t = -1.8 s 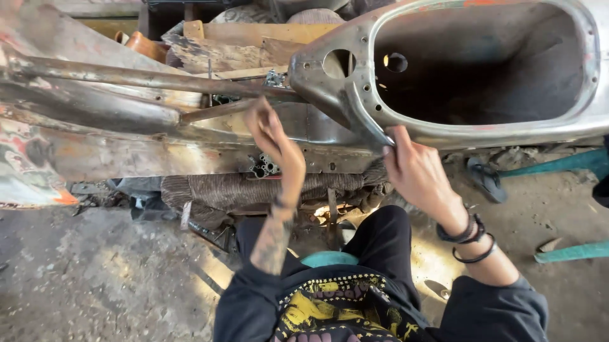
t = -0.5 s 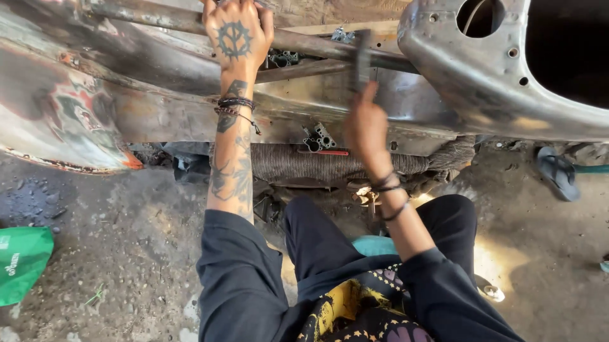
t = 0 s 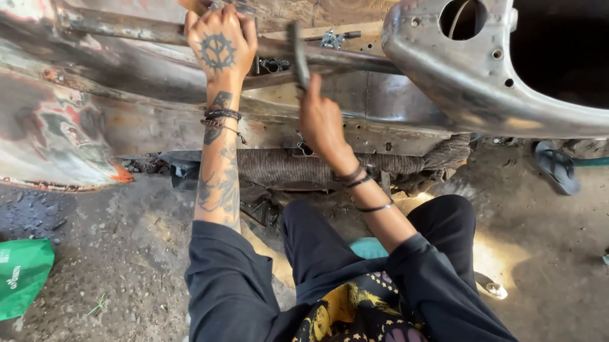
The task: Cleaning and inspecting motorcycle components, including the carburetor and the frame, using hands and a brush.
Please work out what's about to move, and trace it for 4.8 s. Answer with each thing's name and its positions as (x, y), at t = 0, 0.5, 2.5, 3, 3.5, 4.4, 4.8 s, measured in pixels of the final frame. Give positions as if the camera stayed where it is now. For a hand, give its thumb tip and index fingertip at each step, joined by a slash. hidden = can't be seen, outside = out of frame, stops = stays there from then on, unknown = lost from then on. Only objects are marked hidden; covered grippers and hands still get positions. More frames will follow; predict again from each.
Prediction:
wire brush with red handle: (302, 72) (333, 75) (358, 79) (387, 80) (280, 64) (318, 71) (287, 72)
left hand: (244, 13)/(238, 26) (242, 11)/(240, 26) outside/(239, 21) unknown
right hand: (306, 97)/(312, 83) (331, 99)/(338, 89) (353, 98)/(359, 85) (377, 94)/(384, 83) (285, 77)/(287, 59) (326, 27)/(332, 35) (325, 23)/(332, 34)

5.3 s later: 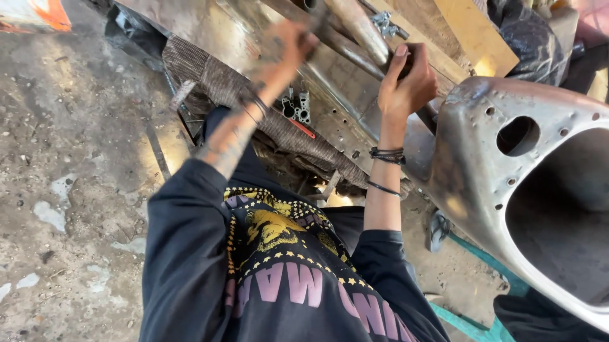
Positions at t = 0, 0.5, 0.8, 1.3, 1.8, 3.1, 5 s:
wire brush with red handle: (312, 27) (256, 25) (336, 73) (284, 38) (314, 40) (261, 6) outside
left hand: (315, 38)/(310, 31) (262, 28)/(255, 17) (332, 63)/(332, 64) (293, 15)/(285, 4) (322, 38)/(319, 38) (252, 1)/(270, 10) outside

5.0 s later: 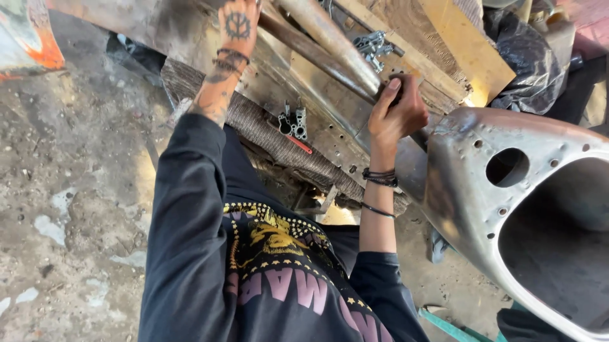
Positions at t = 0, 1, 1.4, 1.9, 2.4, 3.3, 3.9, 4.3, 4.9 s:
wire brush with red handle: (255, 11) (248, 19) (278, 47) (259, 46) (345, 94) (306, 41) (287, 14) (264, 1) (265, 42)
left hand: (258, 7)/outside (255, 9)/(249, 9) (281, 40)/(284, 50) (269, 36)/(266, 45) (357, 89)/(345, 82) (287, 23)/(286, 19) (273, 8)/(266, 6) (265, 4)/(256, 5) (282, 31)/(269, 37)
right hand: (399, 82)/(390, 82) (404, 83)/(395, 82) (399, 82)/(389, 81) (401, 81)/(390, 81) (400, 85)/(396, 84) (391, 80)/(400, 75) (408, 88)/(399, 89) stops

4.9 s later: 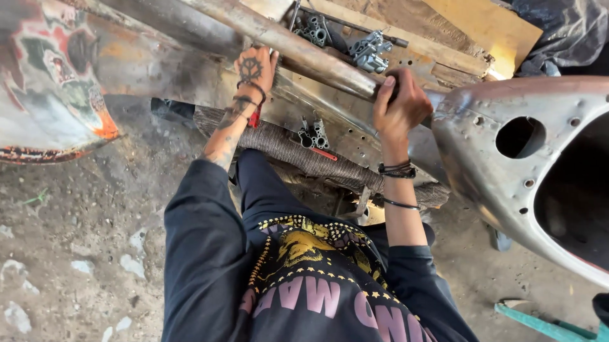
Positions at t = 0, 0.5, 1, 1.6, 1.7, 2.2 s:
wire brush with red handle: (266, 66) (249, 62) (261, 110) (278, 77) (265, 72) (290, 87)
left hand: (279, 53)/(269, 62) (249, 67)/(245, 70) (265, 93)/(258, 100) (283, 66)/(276, 77) (273, 62)/(268, 73) (290, 75)/(288, 87)
right hand: (392, 79)/(384, 77) (392, 79)/(384, 80) (391, 82)/(388, 84) (391, 84)/(387, 83) (391, 84)/(386, 83) (389, 97)/(384, 93)

